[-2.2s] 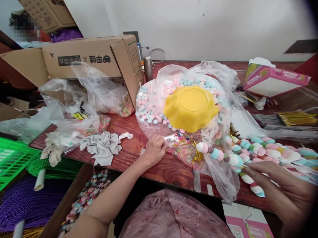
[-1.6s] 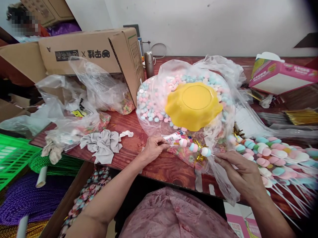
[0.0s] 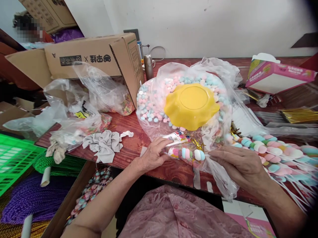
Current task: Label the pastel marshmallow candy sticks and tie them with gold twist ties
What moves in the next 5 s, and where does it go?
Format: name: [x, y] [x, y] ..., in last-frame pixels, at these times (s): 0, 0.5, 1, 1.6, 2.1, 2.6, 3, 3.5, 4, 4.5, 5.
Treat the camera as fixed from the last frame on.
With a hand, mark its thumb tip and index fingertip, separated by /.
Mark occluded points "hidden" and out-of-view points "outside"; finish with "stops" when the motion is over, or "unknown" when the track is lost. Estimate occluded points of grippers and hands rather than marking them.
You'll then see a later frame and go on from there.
pastel marshmallow stick: [186, 154] [176, 161] [173, 163] [176, 168] [177, 172] [178, 172] [177, 173] [175, 165] [176, 153] [169, 152] [165, 155]
clear printed candy wrapper: [174, 152] [167, 158] [167, 163] [169, 168] [171, 174] [173, 172] [171, 173] [167, 159] [165, 145] [153, 138] [150, 141]
left hand: [172, 154]/[175, 146] [178, 165]/[174, 164] [178, 172]/[171, 164] [183, 190]/[173, 175] [184, 207]/[171, 181] [188, 192]/[178, 177] [183, 196]/[175, 180] [171, 156]/[176, 156] [162, 150]/[148, 125] [163, 133]/[159, 137] [156, 134]/[157, 145]
right hand: [216, 157]/[208, 156] [209, 177]/[197, 172] [202, 165]/[190, 163] [205, 163]/[199, 166] [205, 162]/[193, 160] unknown

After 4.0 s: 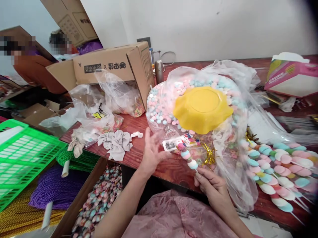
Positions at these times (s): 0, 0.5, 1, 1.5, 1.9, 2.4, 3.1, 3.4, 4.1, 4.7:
pastel marshmallow stick: [186, 155] [178, 153] [174, 156] [172, 155] [173, 156] [170, 158] [168, 157] [170, 155] [165, 159] [172, 149]
clear printed candy wrapper: [174, 146] [163, 138] [160, 141] [158, 142] [155, 144] [154, 146] [154, 145] [151, 146] [152, 144] [161, 137]
left hand: [171, 150]/[159, 125] [173, 134]/[169, 138] [166, 135]/[167, 145] [163, 137]/[165, 145] [158, 136]/[163, 145] [158, 143]/[165, 149] [155, 142]/[165, 150] [155, 141]/[160, 146] [154, 139]/[162, 148] [161, 146]/[169, 144]
right hand: [197, 174]/[192, 174] [192, 173]/[187, 171] [192, 173]/[185, 171] [191, 170]/[183, 164] [194, 169]/[185, 163] [182, 169]/[179, 175] [181, 170]/[182, 179] [186, 169]/[183, 174] [176, 173]/[178, 184] [184, 165]/[180, 168]

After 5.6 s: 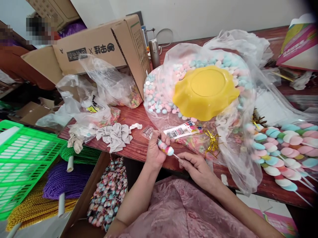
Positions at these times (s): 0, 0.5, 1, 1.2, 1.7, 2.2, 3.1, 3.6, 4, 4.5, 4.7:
pastel marshmallow stick: [163, 146] [162, 146] [161, 140] [160, 140] [200, 166] [190, 172] [195, 171] [199, 143] [199, 146] stops
clear printed candy wrapper: [156, 139] [155, 141] [157, 136] [156, 136] [200, 162] [190, 172] [195, 171] [201, 141] [203, 143] [201, 143] [200, 143]
gold twist tie: hidden hidden hidden hidden hidden hidden hidden hidden [250, 148] [188, 157] [188, 157]
left hand: [158, 129]/[160, 139] [160, 130]/[160, 143] [170, 137]/[168, 147] [175, 139]/[176, 153] [196, 204]/[176, 199] [176, 165]/[177, 169] [183, 170]/[186, 176] [190, 156]/[187, 164] [191, 157]/[190, 164] [190, 158]/[189, 168] [188, 159]/[186, 169]
right hand: [180, 160]/[178, 167] [180, 160]/[178, 166] [179, 160]/[180, 169] [179, 159]/[177, 167] [194, 180]/[179, 179] [185, 164]/[189, 173] [194, 170]/[197, 174] [235, 151]/[229, 153] [246, 161]/[238, 156] [194, 158]/[184, 154] [192, 158]/[183, 154]

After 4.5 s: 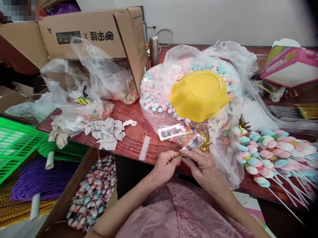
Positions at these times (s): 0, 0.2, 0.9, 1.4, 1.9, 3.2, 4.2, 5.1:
pastel marshmallow stick: [191, 145] [191, 146] [193, 142] [206, 162] [208, 208] [168, 168] hidden hidden
clear printed candy wrapper: [195, 142] [194, 142] [197, 140] [211, 162] [214, 215] [167, 173] hidden hidden
stack of printed wrappers: [174, 131] [174, 131] [174, 131] [174, 131] [174, 131] [174, 131] [174, 131] [181, 130]
gold twist tie: [182, 155] [182, 155] [184, 153] [186, 156] [191, 180] [171, 139] hidden hidden
left hand: [183, 157]/[182, 166] [182, 157]/[179, 167] [182, 151]/[182, 160] [188, 162]/[185, 168] [195, 193]/[187, 191] unknown
right hand: [187, 157]/[178, 153] [186, 157]/[177, 153] [187, 157]/[187, 159] [190, 157]/[192, 168] [209, 197]/[185, 190] [175, 145]/[179, 155] [165, 161]/[161, 164] [202, 173]/[193, 176]

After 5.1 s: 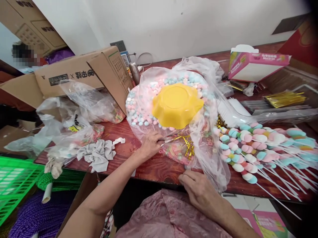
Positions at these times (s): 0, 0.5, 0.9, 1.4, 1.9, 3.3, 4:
stack of printed wrappers: [165, 140] [160, 169] [156, 165] [153, 167] [151, 164] stops
pastel marshmallow stick: hidden hidden hidden hidden hidden [194, 169] [166, 174]
left hand: [162, 141]/[163, 142] [153, 164]/[154, 167] [154, 168]/[160, 164] [156, 170]/[156, 173] [157, 167]/[158, 170] [156, 169]/[156, 169] [156, 173]/[156, 175]
right hand: [186, 180]/[180, 185] [192, 174]/[184, 174] [188, 175]/[184, 178] [188, 179]/[185, 182] [195, 183]/[188, 183] [223, 177]/[221, 175] [192, 178]/[188, 180]

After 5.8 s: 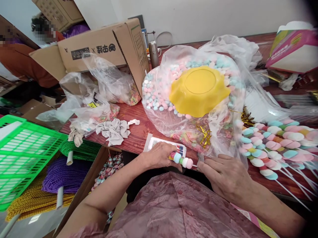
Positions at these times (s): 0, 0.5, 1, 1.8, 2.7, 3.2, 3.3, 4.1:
pastel marshmallow stick: [178, 159] [179, 154] [176, 149] [173, 154] [184, 151] [177, 154] [177, 154] [177, 159]
clear printed candy wrapper: [171, 156] [173, 153] [171, 148] [169, 154] [173, 152] [171, 149] [171, 149] [172, 157]
left hand: [183, 172]/[176, 160] [181, 165]/[177, 154] [183, 161]/[179, 152] [177, 172]/[174, 162] [165, 151]/[168, 147] [168, 150]/[168, 148] [168, 152]/[168, 149] [171, 160]/[172, 157]
right hand: [208, 165]/[202, 169] [203, 158]/[200, 163] [204, 154]/[194, 152] [196, 155]/[189, 156] [204, 157]/[200, 156] [199, 165]/[191, 164] [200, 166]/[191, 166] [200, 162]/[195, 164]

